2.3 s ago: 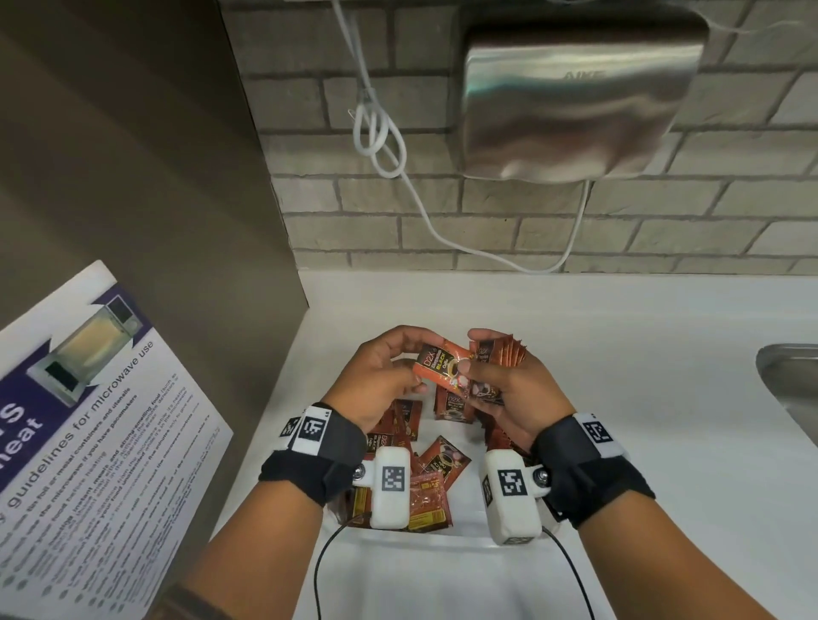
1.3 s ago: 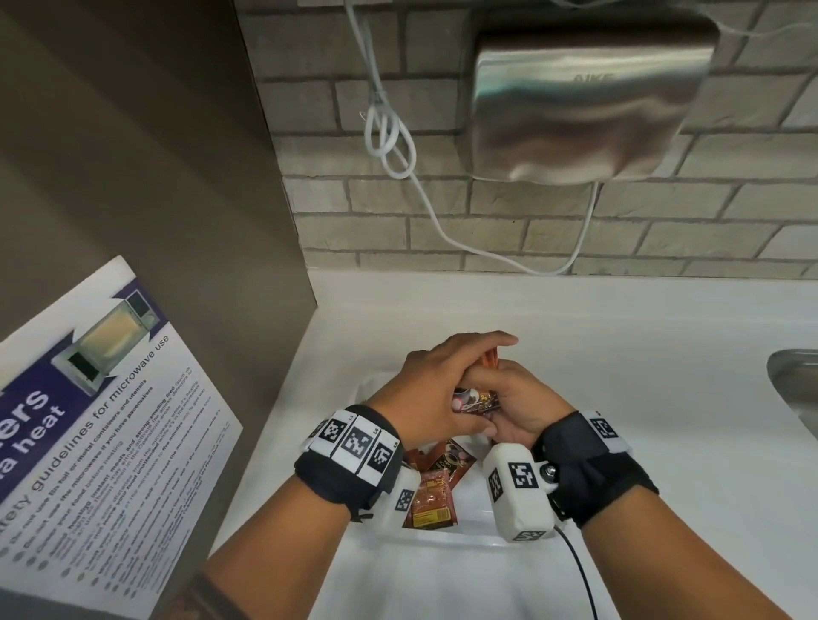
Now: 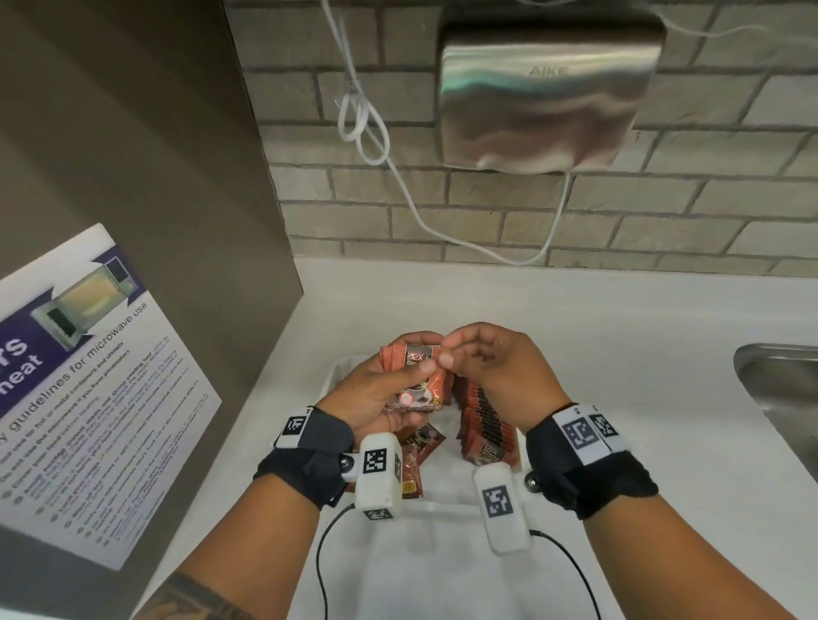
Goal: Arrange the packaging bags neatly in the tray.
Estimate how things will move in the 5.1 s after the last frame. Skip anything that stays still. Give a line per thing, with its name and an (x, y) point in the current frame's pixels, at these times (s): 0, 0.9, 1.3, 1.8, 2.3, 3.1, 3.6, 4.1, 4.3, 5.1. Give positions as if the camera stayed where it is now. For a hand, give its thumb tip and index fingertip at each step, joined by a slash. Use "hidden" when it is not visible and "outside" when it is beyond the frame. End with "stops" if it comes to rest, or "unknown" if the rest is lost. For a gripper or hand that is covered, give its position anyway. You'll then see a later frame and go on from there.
stack of orange coffee sachets: (415, 375) (388, 365) (423, 409) (426, 406) (429, 402) (410, 401) (436, 402) (434, 405) (428, 397) (408, 400)
left hand: (438, 367)/(447, 347) (409, 383)/(412, 359) (419, 423)/(435, 414) (430, 416)/(429, 413) (423, 424)/(428, 411) (415, 419)/(417, 416) (435, 427)/(432, 417) (428, 426)/(433, 419) (423, 423)/(431, 417) (416, 422)/(410, 423)
right hand: (440, 357)/(444, 348) (453, 344)/(446, 348) (440, 374)/(436, 377) (447, 379)/(437, 383) (453, 363)/(446, 362) (453, 373)/(447, 382) (455, 379)/(444, 385) (453, 379)/(447, 377) (449, 370)/(444, 372) (447, 370)/(438, 378)

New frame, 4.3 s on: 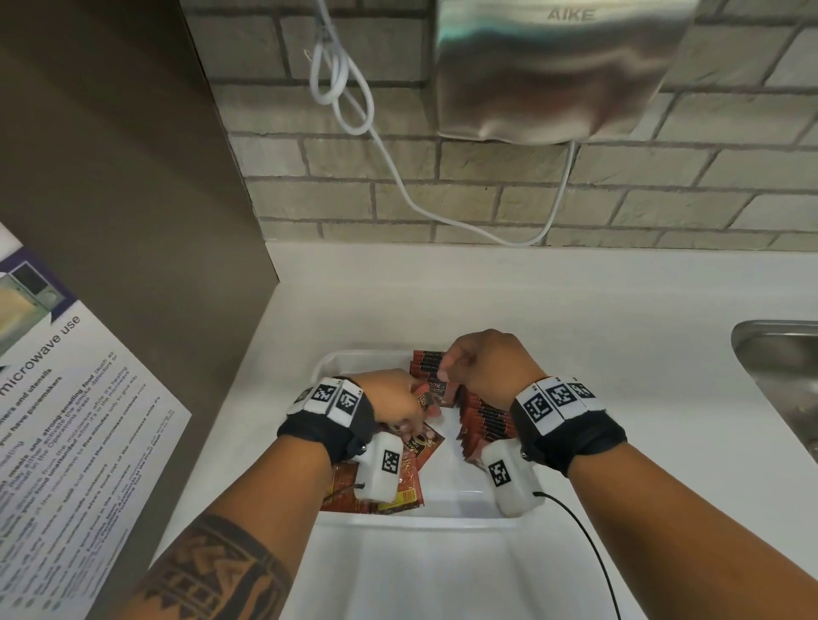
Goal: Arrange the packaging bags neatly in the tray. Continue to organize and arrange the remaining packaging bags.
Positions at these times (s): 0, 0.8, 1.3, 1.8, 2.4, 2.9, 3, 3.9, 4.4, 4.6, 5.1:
stack of orange coffee sachets: (426, 399) (403, 404) (429, 405) (419, 393) (385, 376) (428, 403) (429, 403) (430, 401) (418, 382) (418, 377) (393, 371)
left hand: (422, 429)/(429, 419) (414, 428)/(407, 428) (435, 429)/(416, 434) (420, 427)/(415, 428) (418, 395)/(399, 402) (431, 434)/(426, 425) (433, 433)/(427, 424) (434, 433)/(419, 429) (421, 416)/(429, 404) (434, 412)/(440, 388) (426, 385)/(421, 388)
right hand: (449, 370)/(443, 373) (446, 370)/(437, 379) (441, 368)/(435, 375) (450, 364)/(438, 372) (456, 354)/(448, 358) (446, 378)/(431, 387) (444, 384)/(432, 391) (449, 379)/(432, 386) (450, 377)/(447, 374) (443, 380)/(442, 373) (455, 377)/(457, 376)

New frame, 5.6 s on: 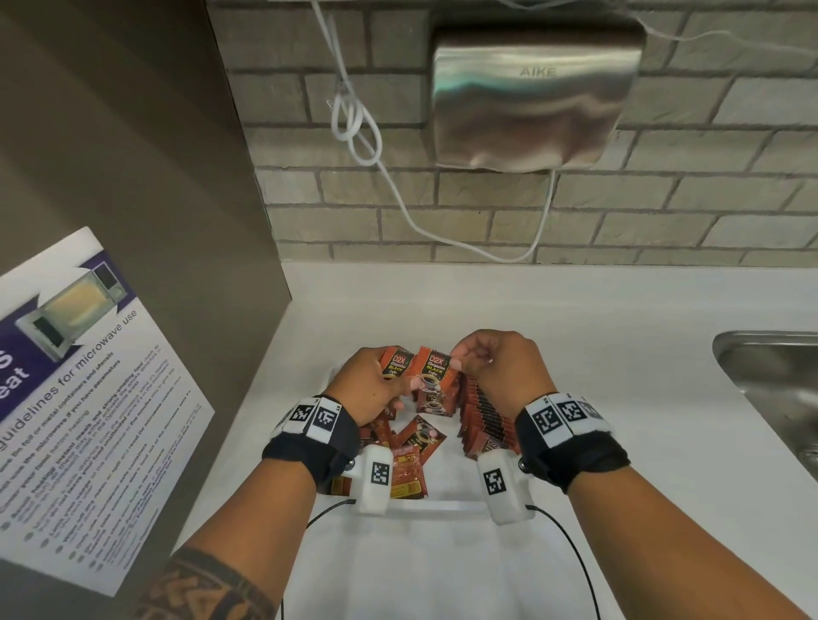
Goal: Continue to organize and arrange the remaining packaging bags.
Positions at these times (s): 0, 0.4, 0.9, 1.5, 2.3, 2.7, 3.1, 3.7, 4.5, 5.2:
stack of orange coffee sachets: (396, 363) (385, 381) hidden hidden hidden hidden hidden hidden hidden hidden
orange and black coffee sachet: (421, 437) (421, 437) (421, 437) (421, 437) (429, 437) hidden hidden hidden (433, 363) (439, 402)
left hand: (421, 376)/(416, 375) (396, 388)/(387, 395) (426, 430)/(414, 432) (418, 423)/(417, 427) (414, 452)/(405, 450) (421, 446)/(422, 434) (424, 442)/(435, 426) (432, 438)/(424, 427) (439, 396)/(440, 379) (427, 435)/(437, 432)
right hand: (458, 357)/(455, 359) (455, 371)/(448, 375) (451, 389)/(445, 392) (455, 373)/(447, 372) (461, 371)/(450, 379) (453, 385)/(439, 392) (452, 392)/(440, 393) (448, 395)/(442, 387) (444, 355)/(446, 354) (444, 388)/(444, 389)

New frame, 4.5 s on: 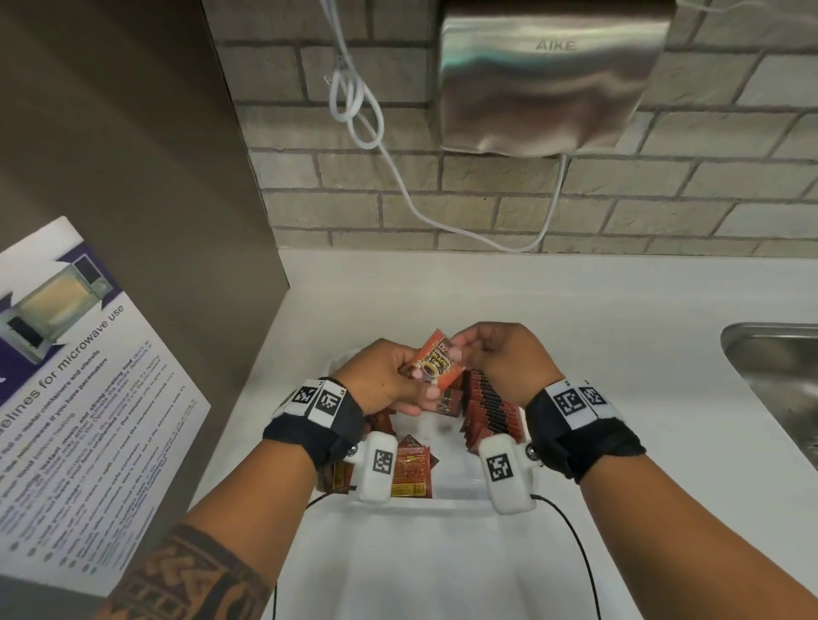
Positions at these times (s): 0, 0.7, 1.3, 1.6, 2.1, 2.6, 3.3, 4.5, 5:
orange and black coffee sachet: (437, 359) (441, 397) stops
bunch of orange and yellow sachets: (412, 470) (412, 470) (412, 470) (412, 470) (412, 470) (405, 465) (365, 467) (413, 377) (449, 351)
left hand: (442, 394)/(444, 375) (429, 431)/(439, 427) (426, 427)/(427, 426) (424, 424)/(424, 425) (400, 466)/(415, 431) (396, 439)/(413, 427) (340, 448)/(371, 429) (391, 328)/(400, 334) (445, 341)/(452, 321)
right hand: (448, 352)/(450, 351) (447, 383)/(447, 384) (448, 386)/(443, 386) (451, 369)/(443, 373) (427, 465)/(430, 462) (415, 463)/(420, 448) (377, 477)/(378, 469) (430, 386)/(428, 373) (446, 351)/(456, 322)

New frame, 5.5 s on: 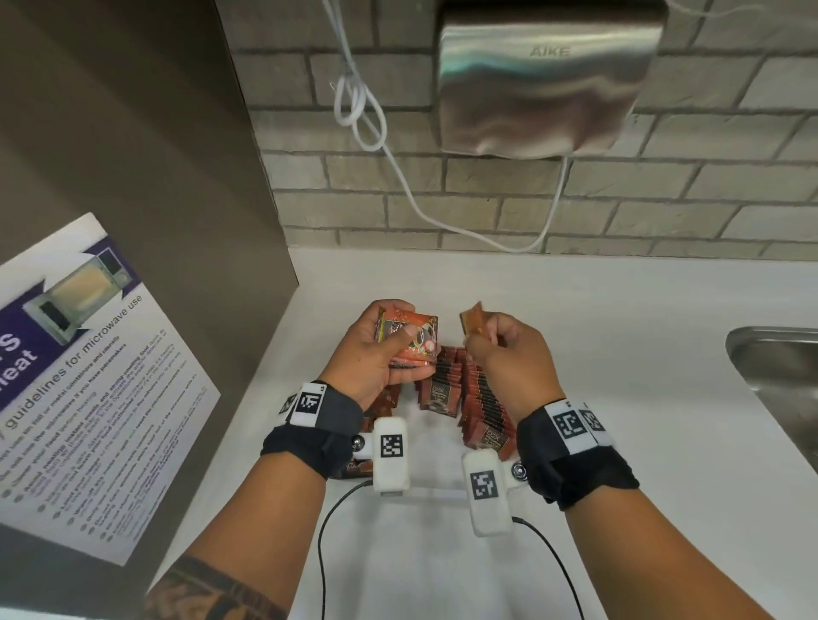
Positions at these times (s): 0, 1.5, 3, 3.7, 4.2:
left hand: (417, 329)/(414, 312) (411, 353)/(426, 333) (422, 344)/(420, 312) (418, 349)/(427, 322) (412, 344)/(401, 322)
right hand: (470, 344)/(489, 354) (450, 351)/(436, 322) (440, 349)/(451, 322) (448, 334)/(452, 301) (433, 350)/(441, 321)

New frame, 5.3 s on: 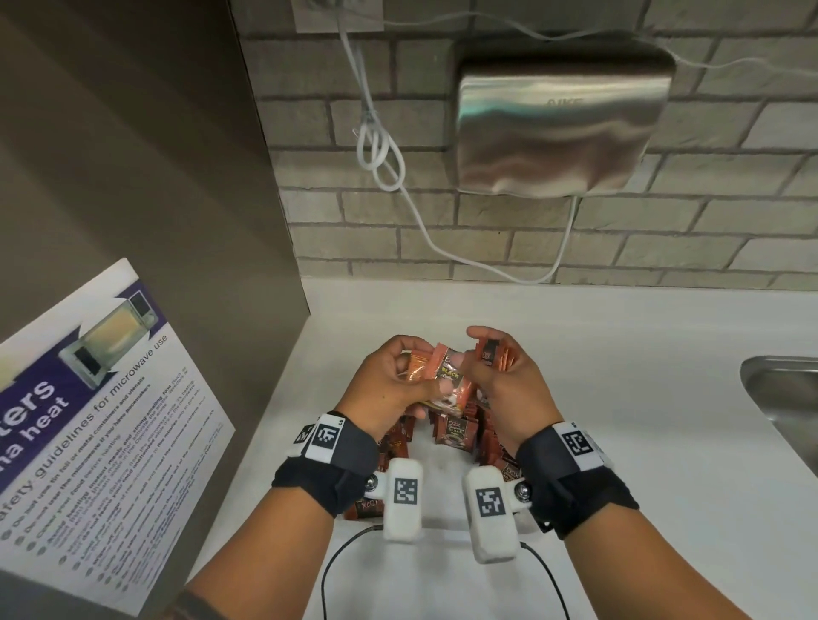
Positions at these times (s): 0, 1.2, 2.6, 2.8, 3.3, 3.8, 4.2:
bunch of orange and yellow sachets: (435, 377) (465, 373) (448, 361) (438, 352) (430, 359) (437, 368) (418, 444)
orange and black coffee sachet: hidden hidden hidden hidden hidden (449, 372) (449, 420)
left hand: (450, 384)/(432, 353) (431, 374)/(418, 339) (470, 399)/(452, 294) (460, 342)/(449, 312) (454, 361)/(453, 331) (462, 397)/(455, 358) (417, 466)/(422, 454)
right hand: (453, 362)/(465, 335) (454, 377)/(459, 350) (447, 360)/(443, 357) (450, 352)/(437, 347) (453, 335)/(458, 324) (456, 351)/(454, 352) (462, 403)/(458, 408)

